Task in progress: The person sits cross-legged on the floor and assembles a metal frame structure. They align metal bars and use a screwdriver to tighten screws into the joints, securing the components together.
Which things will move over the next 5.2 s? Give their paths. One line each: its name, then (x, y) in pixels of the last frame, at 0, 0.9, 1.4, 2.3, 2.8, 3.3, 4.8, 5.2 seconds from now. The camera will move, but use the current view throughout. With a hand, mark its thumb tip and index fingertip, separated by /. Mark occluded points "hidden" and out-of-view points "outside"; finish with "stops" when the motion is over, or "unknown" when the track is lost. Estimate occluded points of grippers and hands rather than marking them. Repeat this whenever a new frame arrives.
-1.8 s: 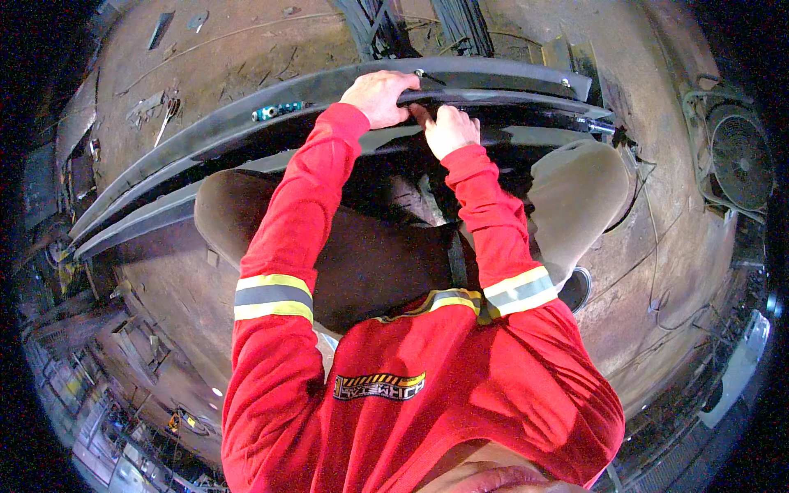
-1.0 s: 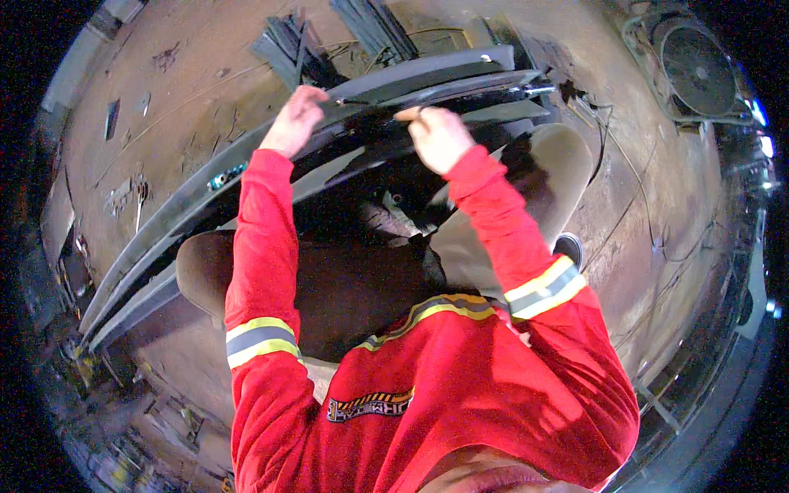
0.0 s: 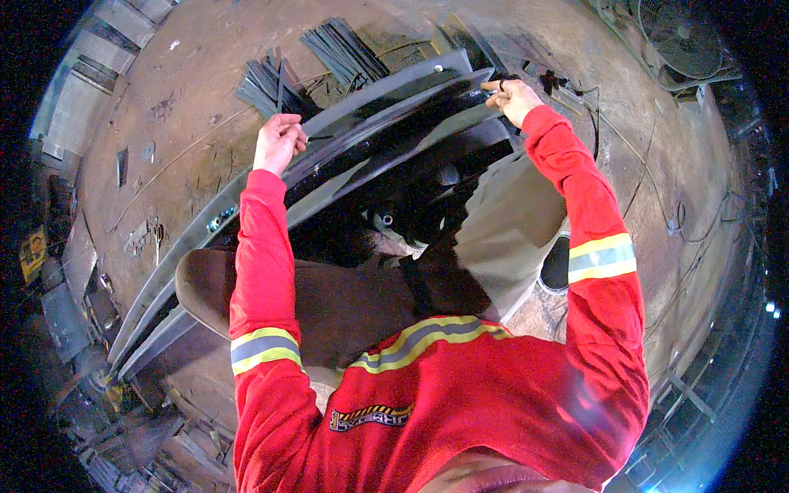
left hand: (297, 125)/(298, 120) (310, 122)/(310, 119) (312, 123)/(311, 121) (310, 122)/(304, 119) (415, 112)/(415, 106) (447, 100)/(447, 95) (454, 99)/(444, 80) (454, 98)/(443, 84)
right hand: (498, 101)/(481, 85) (471, 99)/(472, 94) (461, 98)/(467, 93) (459, 99)/(474, 90) (416, 129)/(423, 109) (456, 109)/(464, 100) stops

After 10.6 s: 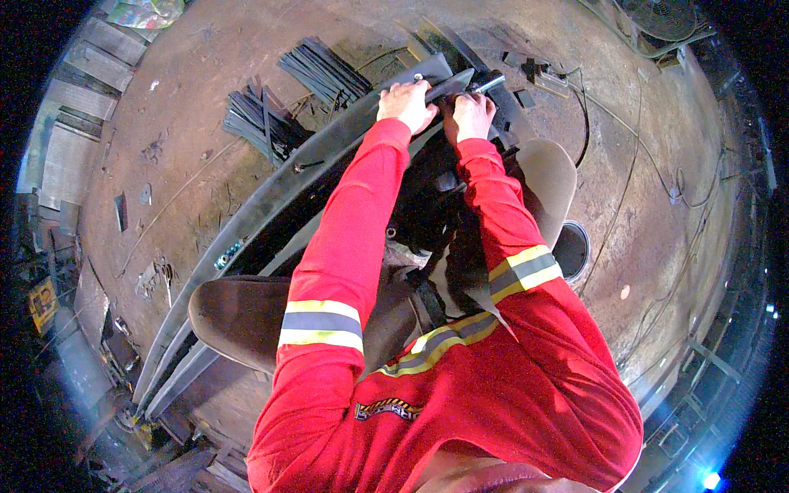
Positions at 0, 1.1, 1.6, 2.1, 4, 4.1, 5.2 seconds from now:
left hand: (433, 109)/(424, 88) (433, 109)/(425, 89) (434, 109)/(425, 87) (434, 110)/(425, 87) (375, 127)/(379, 112) (376, 130)/(375, 115) (271, 201)/(268, 207)
right hand: (448, 108)/(454, 104) (445, 99)/(458, 97) (447, 109)/(458, 97) (446, 114)/(456, 100) (367, 128)/(365, 120) (367, 126)/(369, 118) (336, 259)/(338, 250)

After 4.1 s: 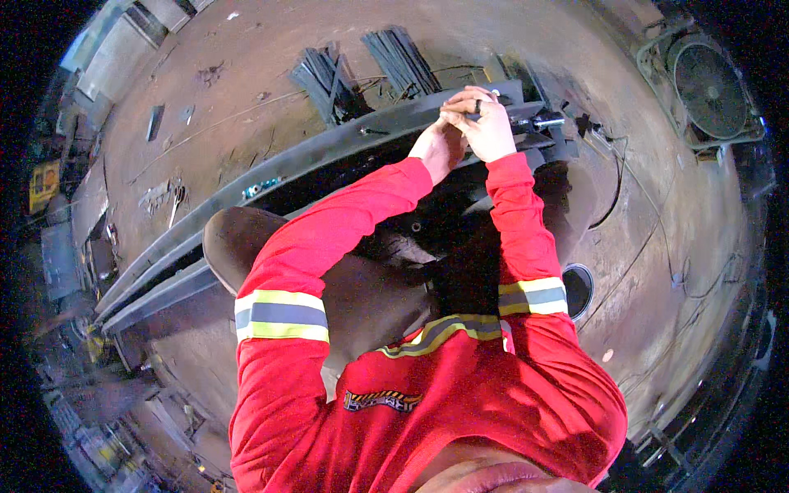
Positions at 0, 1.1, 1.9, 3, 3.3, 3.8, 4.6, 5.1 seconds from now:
left hand: (443, 126)/(447, 112) (323, 153)/(316, 158) (293, 173)/(290, 170) (378, 176)/(373, 181) (378, 171)/(373, 178) (382, 174)/(375, 183) stops
right hand: (448, 114)/(451, 109) (377, 221)/(381, 214) (380, 206)/(385, 202) (395, 177)/(396, 174) (391, 176)/(394, 173) (391, 190)/(398, 174) (405, 196)/(401, 187) (399, 187)/(399, 184)

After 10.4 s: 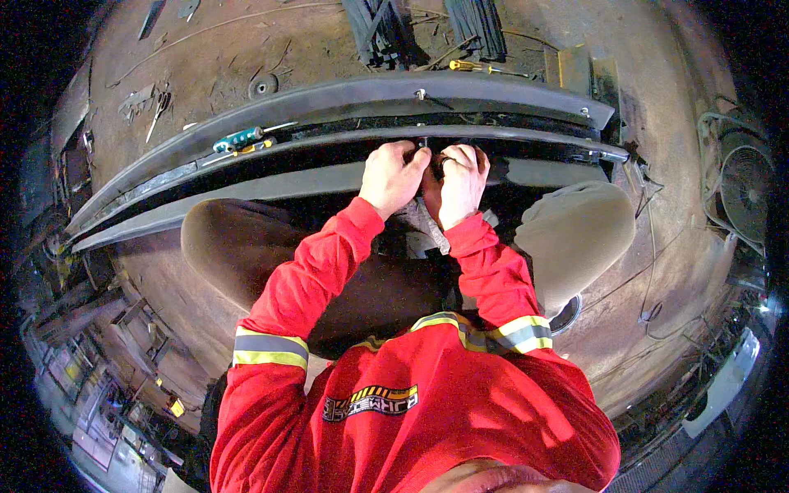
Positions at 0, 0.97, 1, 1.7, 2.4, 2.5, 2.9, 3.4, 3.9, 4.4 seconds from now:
left hand: (427, 151)/(412, 160) (434, 153)/(412, 160) (434, 152)/(411, 159) (424, 155)/(411, 171) (429, 152)/(414, 162) (430, 150)/(413, 161) (318, 115)/(301, 129) (398, 174)/(388, 164) (417, 168)/(410, 171) (426, 145)/(419, 153)
right hand: (434, 166)/(437, 166) (443, 171)/(444, 169) (443, 172)/(444, 171) (431, 172)/(434, 174) (433, 168)/(441, 161) (438, 167)/(440, 160) (419, 156)/(439, 164) (425, 154)/(448, 165) (418, 152)/(442, 163) (434, 162)/(445, 160)

